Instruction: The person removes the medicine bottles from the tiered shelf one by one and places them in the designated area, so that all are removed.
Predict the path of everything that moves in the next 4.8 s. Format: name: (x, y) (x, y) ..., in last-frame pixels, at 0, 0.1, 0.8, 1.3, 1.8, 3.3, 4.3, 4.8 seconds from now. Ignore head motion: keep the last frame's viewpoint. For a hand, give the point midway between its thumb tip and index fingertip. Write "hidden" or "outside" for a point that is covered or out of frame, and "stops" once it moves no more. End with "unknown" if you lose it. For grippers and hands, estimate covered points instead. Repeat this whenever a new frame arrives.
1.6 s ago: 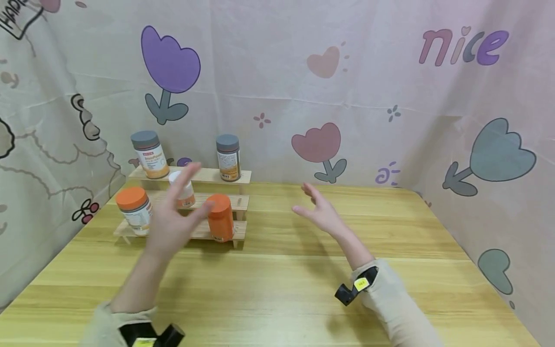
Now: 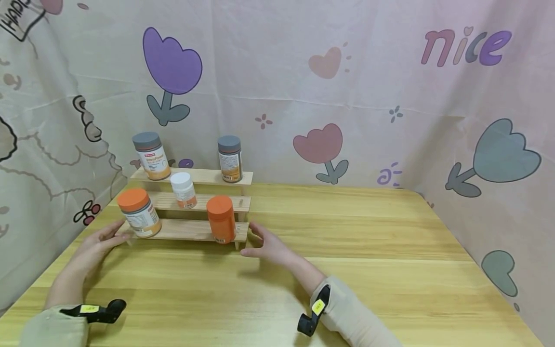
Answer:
three-tier wooden shelf: (192, 204) (192, 204) (200, 205) (217, 208) (234, 210) (249, 216) stops
smaller gray-capped medicine bottle: (231, 159) (231, 159) (238, 160) (256, 161) (274, 164) (294, 169) stops
larger gray-capped medicine bottle: (152, 156) (152, 156) (159, 157) (178, 159) (196, 161) (215, 166) stops
small white medicine bottle: (184, 191) (184, 191) (192, 192) (211, 193) (230, 196) (249, 201) stops
right hand: (239, 237) (239, 237) (247, 237) (266, 239) (285, 243) (318, 234) (317, 160) (301, 152)

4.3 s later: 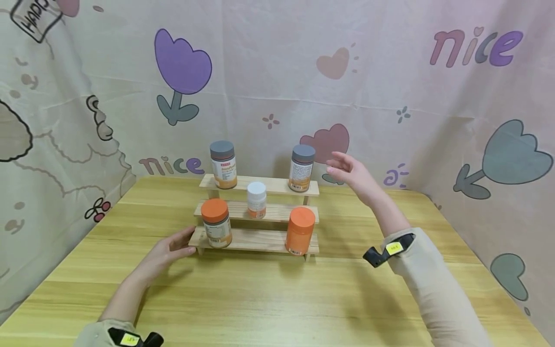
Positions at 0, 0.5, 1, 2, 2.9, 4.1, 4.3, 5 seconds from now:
smaller gray-capped medicine bottle: (302, 169) (302, 169) (301, 170) (342, 170) (353, 203) stops
right hand: (325, 160) (309, 152) (299, 155) (342, 157) (356, 193) (361, 191) (363, 187) (357, 157)

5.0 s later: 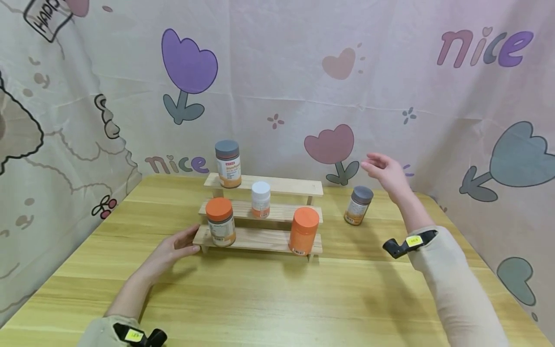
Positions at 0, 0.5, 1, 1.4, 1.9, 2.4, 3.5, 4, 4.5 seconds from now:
larger gray-capped medicine bottle: (229, 164) (229, 164) (229, 164) (229, 164) (229, 164) (229, 164) (230, 165) (238, 164) (263, 155)
right hand: (362, 157) (330, 140) (291, 136) (264, 138) (237, 144) (227, 147) (220, 151) (231, 148) (257, 138)

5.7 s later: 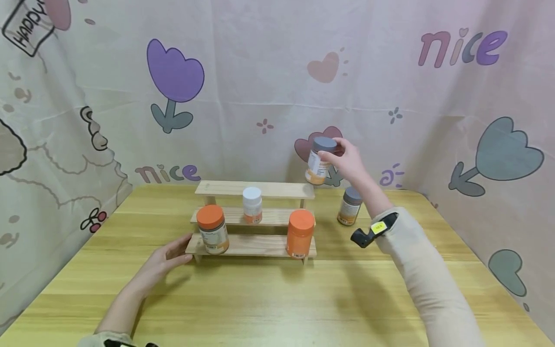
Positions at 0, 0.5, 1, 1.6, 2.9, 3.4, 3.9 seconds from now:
larger gray-capped medicine bottle: (321, 161) (355, 167) (385, 178) (399, 200) (397, 209) stops
right hand: (320, 146) (358, 152) (390, 165) (407, 188) (405, 201) (412, 194) (408, 178)

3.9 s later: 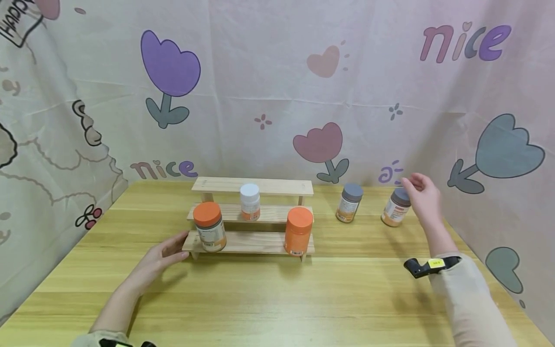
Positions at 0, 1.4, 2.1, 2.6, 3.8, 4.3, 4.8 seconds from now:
small white medicine bottle: (250, 202) (250, 202) (250, 202) (250, 202) (250, 203) (262, 199) (280, 193)
right hand: (407, 175) (318, 144) (265, 166) (250, 178) (241, 199) (253, 193) (274, 186)

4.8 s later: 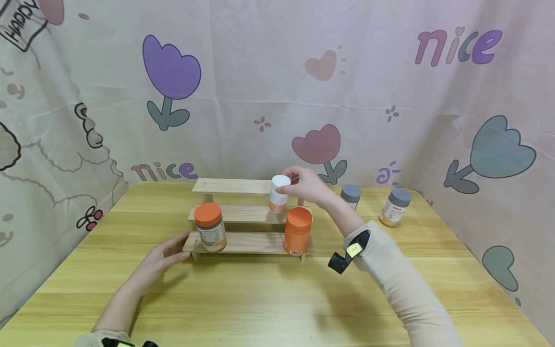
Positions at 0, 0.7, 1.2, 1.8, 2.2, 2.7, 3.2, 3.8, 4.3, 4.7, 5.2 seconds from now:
small white medicine bottle: (279, 194) (308, 189) (328, 194) (355, 207) (371, 217) (379, 225) stops
right hand: (274, 186) (306, 181) (326, 186) (355, 199) (371, 210) (379, 217) (379, 220) (378, 218) (383, 209) (379, 200) (360, 196)

